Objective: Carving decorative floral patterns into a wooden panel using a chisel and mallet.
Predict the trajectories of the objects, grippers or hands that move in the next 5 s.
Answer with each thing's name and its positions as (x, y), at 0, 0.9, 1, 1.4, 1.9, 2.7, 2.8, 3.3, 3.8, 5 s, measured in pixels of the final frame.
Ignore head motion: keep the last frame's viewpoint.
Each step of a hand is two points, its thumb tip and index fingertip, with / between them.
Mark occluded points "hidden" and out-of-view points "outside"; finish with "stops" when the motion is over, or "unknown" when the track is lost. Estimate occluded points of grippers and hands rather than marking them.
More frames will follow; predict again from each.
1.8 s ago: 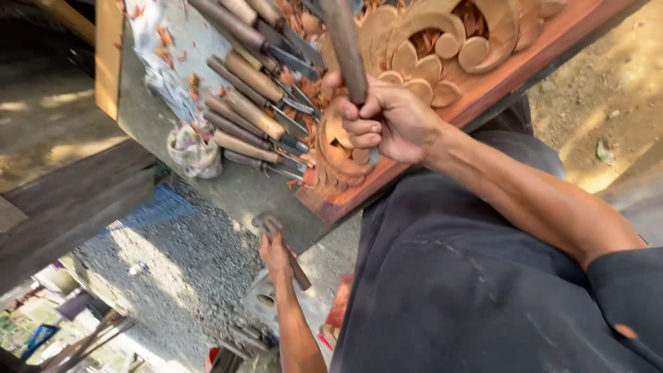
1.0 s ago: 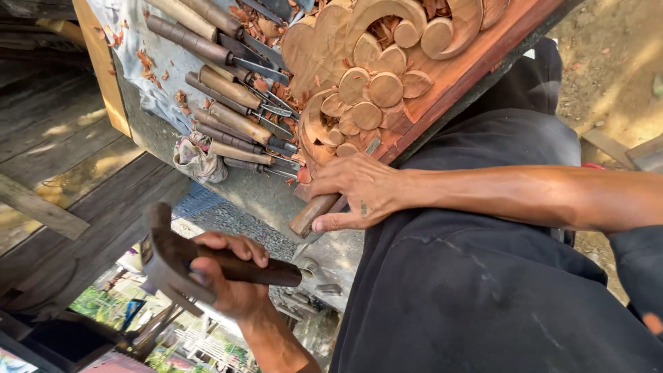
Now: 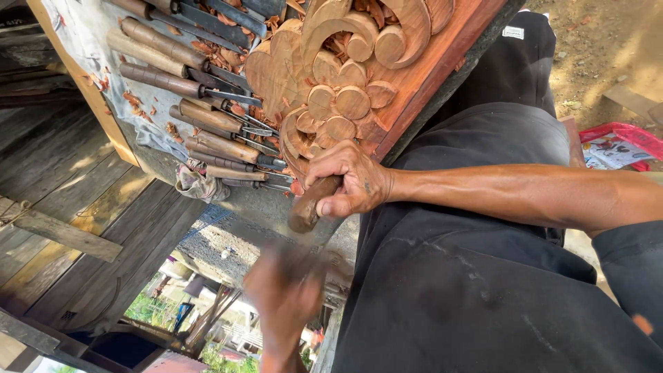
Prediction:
claw hammer with dark wooden handle: (295, 267) (239, 233) (235, 241) (216, 281) stops
flat chisel with thick brown handle: (316, 197) (315, 231) (313, 226) (317, 232) (371, 195) (354, 196) (350, 192) (335, 199) (346, 196) (447, 181)
left hand: (301, 277)/(286, 272) (249, 227)/(242, 231) (244, 230)/(236, 232) (321, 249)/(318, 230) (388, 219)/(376, 203) (358, 206)/(362, 202) (357, 206)/(361, 201) (335, 207)/(331, 195) (362, 220)/(357, 202) (365, 174)/(336, 161)
right hand: (327, 209)/(318, 189) (308, 265)/(309, 232) (307, 259)/(301, 222) (322, 243)/(299, 220) (372, 224)/(359, 211) (342, 206)/(344, 194) (343, 205)/(347, 192) (335, 203)/(329, 183) (349, 215)/(348, 200) (422, 170)/(420, 148)

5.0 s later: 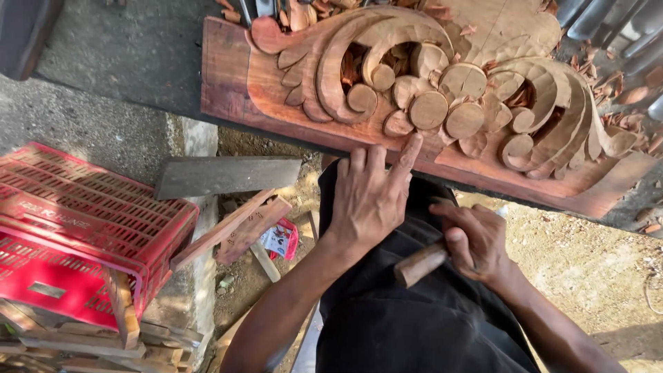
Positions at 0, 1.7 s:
flat chisel with thick brown handle: (440, 252) (504, 140)
left hand: (405, 178)/(412, 141) outside
right hand: (447, 232)/(434, 209) (426, 138)/(464, 115)

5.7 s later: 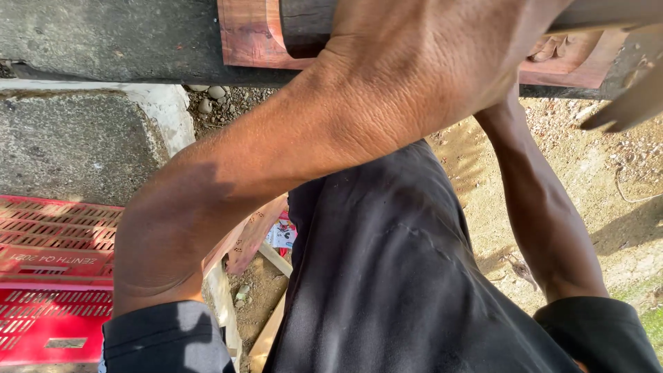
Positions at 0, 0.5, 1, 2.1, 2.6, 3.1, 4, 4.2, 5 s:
flat chisel with thick brown handle: hidden (530, 56) (563, 71) hidden hidden hidden hidden hidden hidden
right hand: (450, 64)/(490, 34) (442, 73)/(465, 40) (486, 72)/(503, 64) outside outside outside outside outside (486, 181)/(438, 167)

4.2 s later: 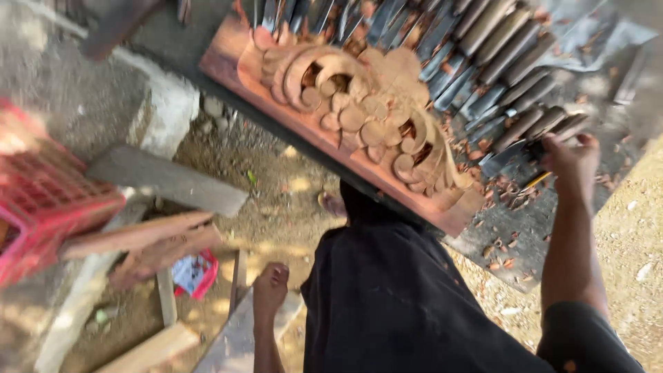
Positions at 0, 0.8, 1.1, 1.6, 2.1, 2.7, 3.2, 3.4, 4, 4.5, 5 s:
narrow chisel with dark handle: hidden (321, 210) (314, 204) (318, 198) (322, 194) (323, 195) (322, 192) (323, 196) (323, 188) (326, 191) (365, 227)
left hand: (288, 271)/(286, 270) (332, 232)/(322, 212) (316, 221)/(316, 213) (321, 211)/(319, 201) (322, 209)/(319, 203) (324, 206)/(320, 200) (324, 202)/(318, 195) (324, 206)/(319, 199) (323, 194)/(318, 189) (334, 199)/(332, 197) (359, 231)/(362, 221)
right hand: (552, 138)/(579, 134) (311, 230)/(287, 208) (309, 215)/(287, 202) (309, 208)/(290, 199) (309, 201)/(297, 193) (312, 204)/(300, 193) (315, 197)/(304, 190) (314, 203)/(303, 193) (313, 191)/(305, 185) (311, 195)/(311, 193) (353, 224)/(351, 211)

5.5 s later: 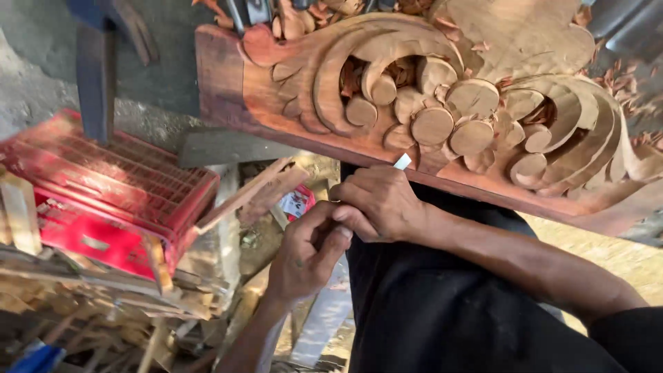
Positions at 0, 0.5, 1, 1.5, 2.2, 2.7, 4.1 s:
narrow chisel with dark handle: (354, 207) (353, 195) (387, 294) outside outside stops
left hand: (345, 232)/(348, 227) (347, 214)/(347, 211) (373, 316)/(393, 285) (400, 226)/(410, 196) (360, 199)/(360, 163) (293, 208)/(290, 182) (265, 167)/(266, 153)
right hand: (335, 215)/(338, 199) (337, 190)/(337, 178) (388, 323)/(390, 270) outside outside outside outside

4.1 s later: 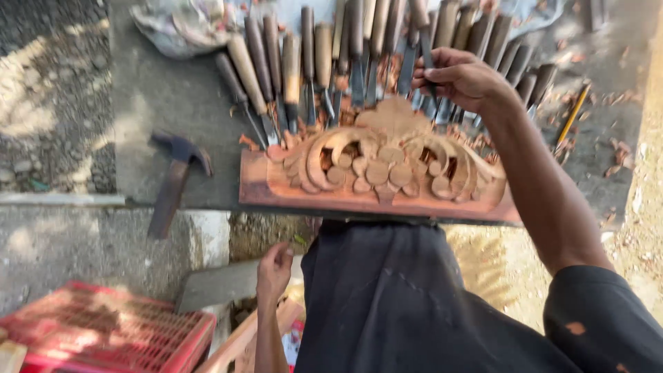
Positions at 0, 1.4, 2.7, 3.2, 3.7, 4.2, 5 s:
pointed chisel with long light-brown handle: (425, 39) (351, 249) (362, 255) (365, 256) (372, 256) (392, 258) (462, 79)
left hand: (289, 251)/(287, 242) (347, 266)/(345, 245) (361, 270)/(358, 253) (365, 271)/(359, 252) (370, 270)/(368, 251) (362, 236)/(366, 226) (347, 211)/(343, 184)
right hand: (429, 71)/(426, 67) (341, 243)/(358, 235) (349, 252)/(364, 242) (354, 253)/(368, 239) (360, 256)/(378, 242) (384, 238)/(405, 237) (467, 107)/(458, 100)

